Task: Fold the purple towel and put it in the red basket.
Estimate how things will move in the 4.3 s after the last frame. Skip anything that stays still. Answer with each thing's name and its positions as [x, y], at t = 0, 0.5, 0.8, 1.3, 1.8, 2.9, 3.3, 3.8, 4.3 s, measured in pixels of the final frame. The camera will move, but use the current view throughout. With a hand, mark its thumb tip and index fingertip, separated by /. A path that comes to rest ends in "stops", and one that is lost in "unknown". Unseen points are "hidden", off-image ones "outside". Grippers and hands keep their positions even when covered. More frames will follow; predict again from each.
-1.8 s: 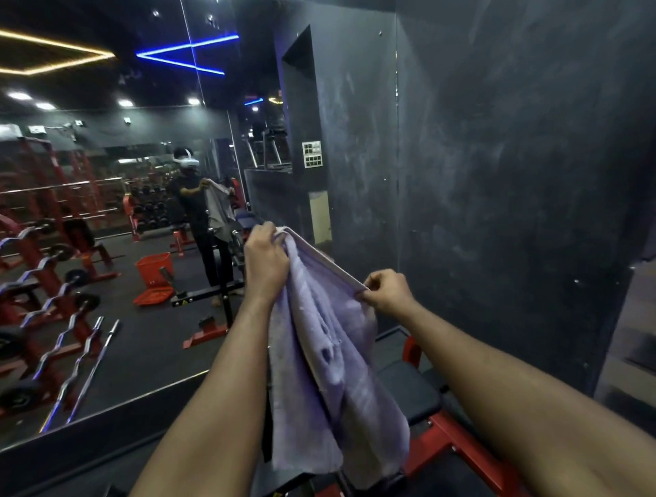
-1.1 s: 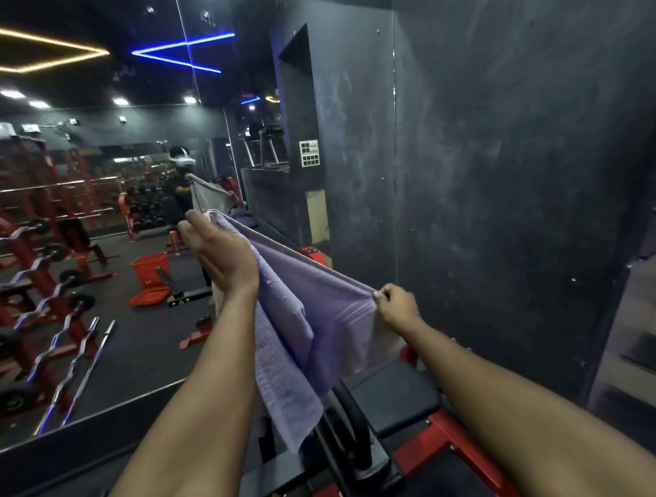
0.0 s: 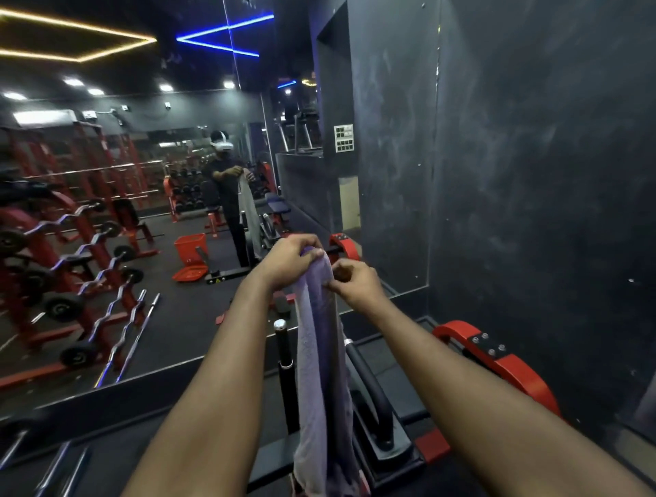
purple towel: [323, 379] [309, 374] [336, 381] [322, 355] [305, 346] [323, 405] [305, 399] [302, 411] [286, 381]
left hand: [319, 251]/[320, 258] [197, 215]/[195, 219] [320, 264]/[313, 271] [278, 215]/[281, 216] [219, 216]/[218, 212] [292, 303]/[295, 302] [277, 302]/[287, 297] [281, 306]/[288, 300] [162, 292]/[161, 275]
right hand: [326, 287]/[329, 279] [363, 320]/[359, 320] [329, 266]/[334, 269] [337, 330]/[344, 327] [355, 341]/[362, 346] [305, 318]/[298, 309] [295, 308]/[309, 322] [290, 313]/[305, 323] [358, 361]/[373, 343]

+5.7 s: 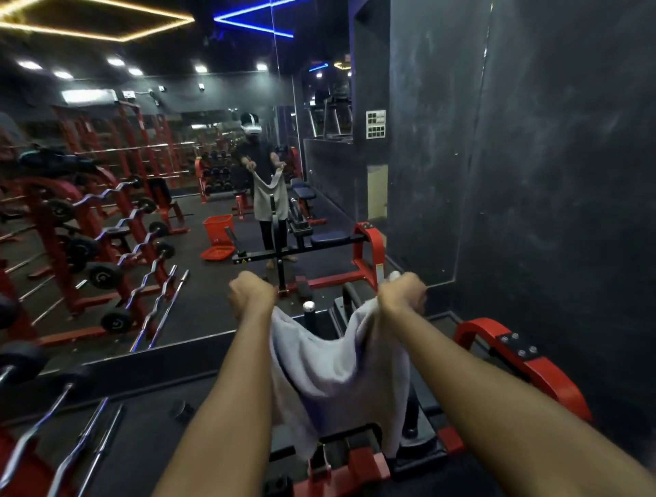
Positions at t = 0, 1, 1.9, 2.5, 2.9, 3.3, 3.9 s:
purple towel: [338, 379] [356, 364] [350, 345] [324, 375] [326, 407] [304, 393] outside
left hand: [257, 293]/[252, 290] [305, 318]/[312, 289] [303, 265]/[307, 259] [302, 310]/[268, 288] [288, 359]/[280, 334] [256, 401]/[252, 389] unknown
right hand: [390, 277]/[396, 283] [360, 263]/[359, 261] [408, 268]/[410, 270] [352, 324]/[371, 323] [362, 364]/[357, 343] [348, 360]/[357, 356] outside

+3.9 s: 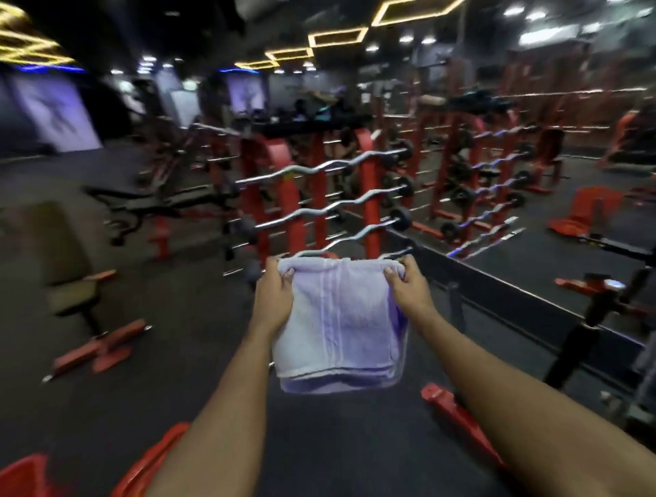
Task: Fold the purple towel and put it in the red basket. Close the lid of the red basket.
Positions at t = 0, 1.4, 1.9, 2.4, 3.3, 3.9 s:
purple towel: [340, 324] outside outside outside stops
red perforated basket lid: [156, 466] [156, 466] [156, 466] [156, 466] [172, 477] [109, 445]
left hand: [290, 271]/[288, 270] outside outside outside outside [85, 423]/[81, 430]
right hand: [388, 272]/[392, 274] outside outside [10, 484]/[7, 485] [203, 482]/[213, 496] [150, 428]/[147, 430]

